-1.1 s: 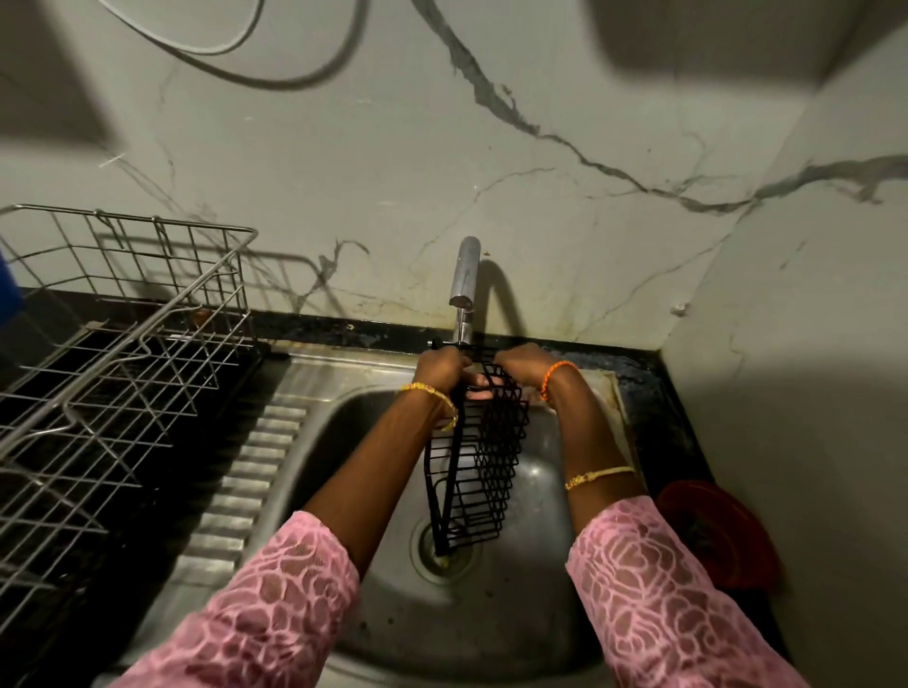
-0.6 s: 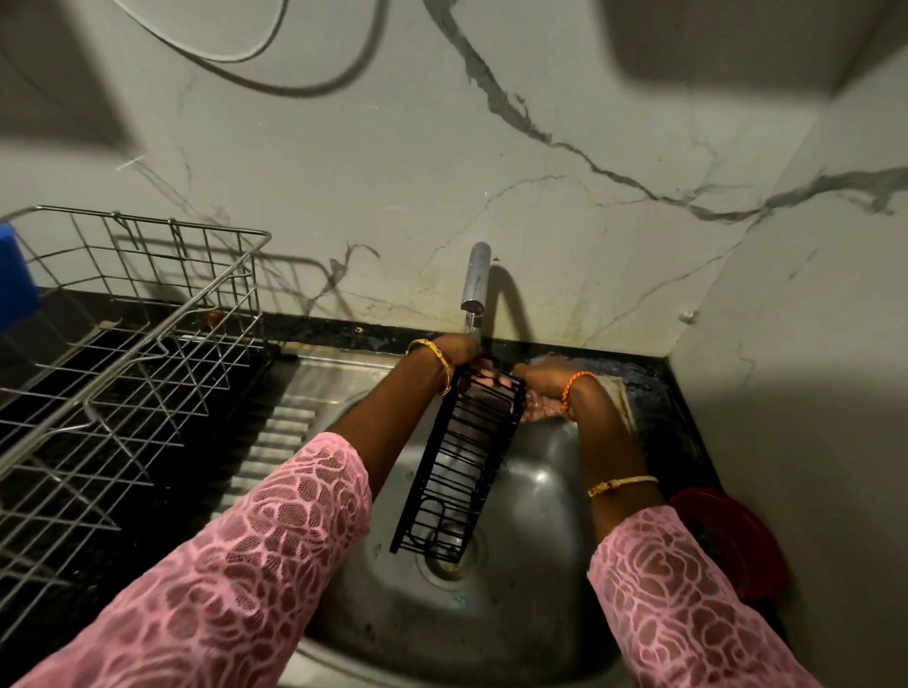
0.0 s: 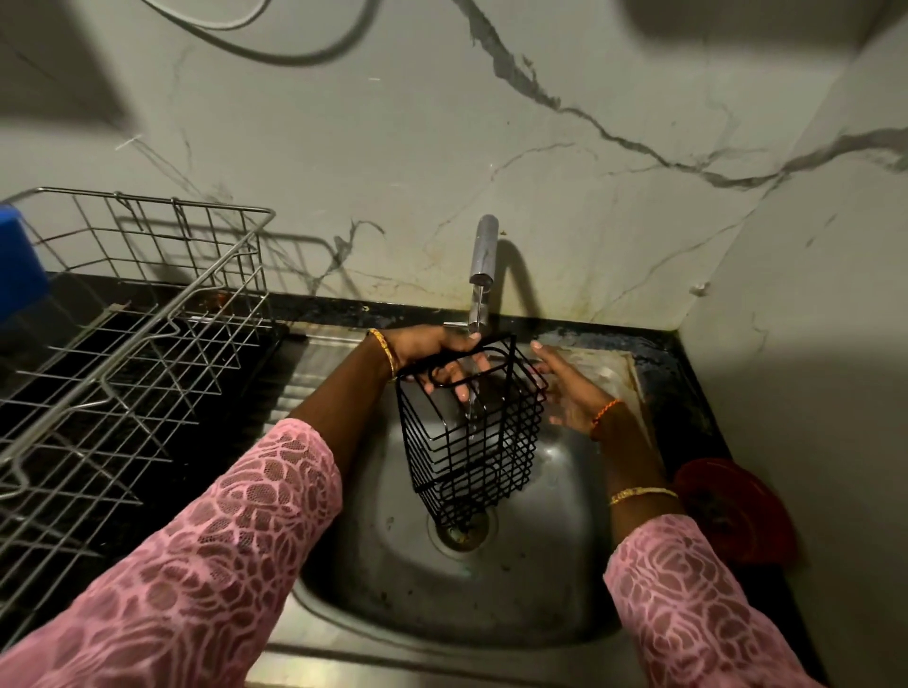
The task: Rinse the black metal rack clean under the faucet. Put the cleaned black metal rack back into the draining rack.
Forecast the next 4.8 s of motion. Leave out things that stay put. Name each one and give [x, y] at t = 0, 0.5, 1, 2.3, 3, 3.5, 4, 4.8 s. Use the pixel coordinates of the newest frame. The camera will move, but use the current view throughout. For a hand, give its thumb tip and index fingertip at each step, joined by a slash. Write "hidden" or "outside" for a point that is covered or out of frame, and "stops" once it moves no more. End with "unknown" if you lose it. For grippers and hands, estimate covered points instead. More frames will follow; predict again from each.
black wire rack: [472, 430] [482, 436] [457, 431] [440, 439] [436, 445] [444, 454] [424, 450] [379, 443]
left hand: [477, 335]/[484, 368] [464, 335]/[445, 374] [435, 341]/[396, 367] [411, 370]/[397, 410] [371, 376]/[366, 416] [348, 412]/[381, 414] unknown
right hand: [527, 343]/[516, 364] [499, 351]/[493, 362] [453, 342]/[460, 360] [455, 324]/[467, 317] [541, 338]/[540, 342] unknown

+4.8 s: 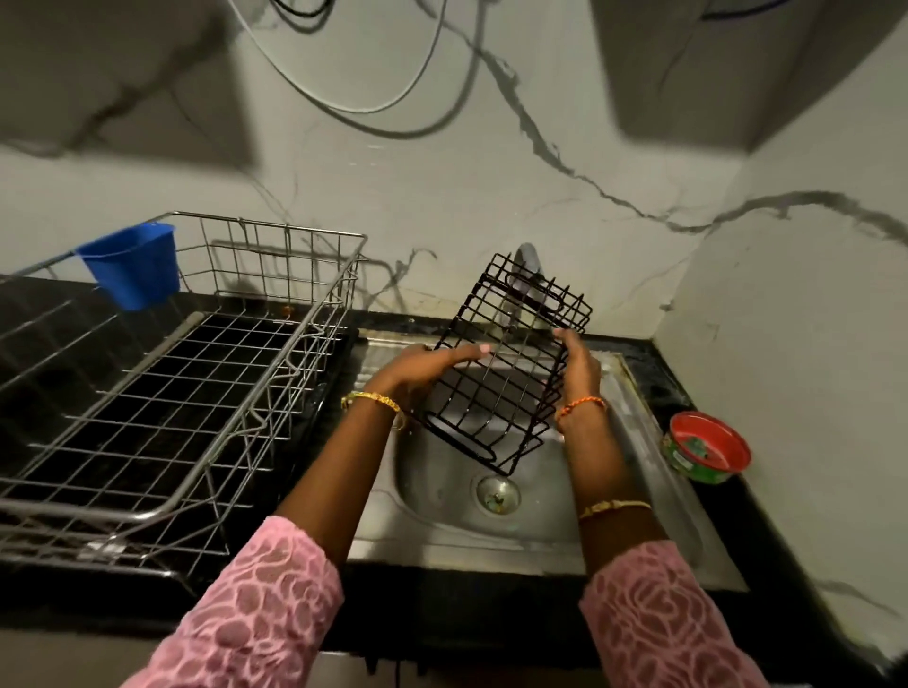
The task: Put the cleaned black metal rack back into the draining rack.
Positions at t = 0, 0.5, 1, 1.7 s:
black wire rack: [504, 363] [265, 222] [136, 298] [196, 347]
left hand: [501, 338]/[459, 351] [217, 165]/[217, 232] [92, 315]/[81, 332] [152, 357]/[152, 369]
right hand: [547, 318]/[544, 328] [298, 160]/[305, 167] [198, 316]/[190, 311] [246, 352]/[245, 351]

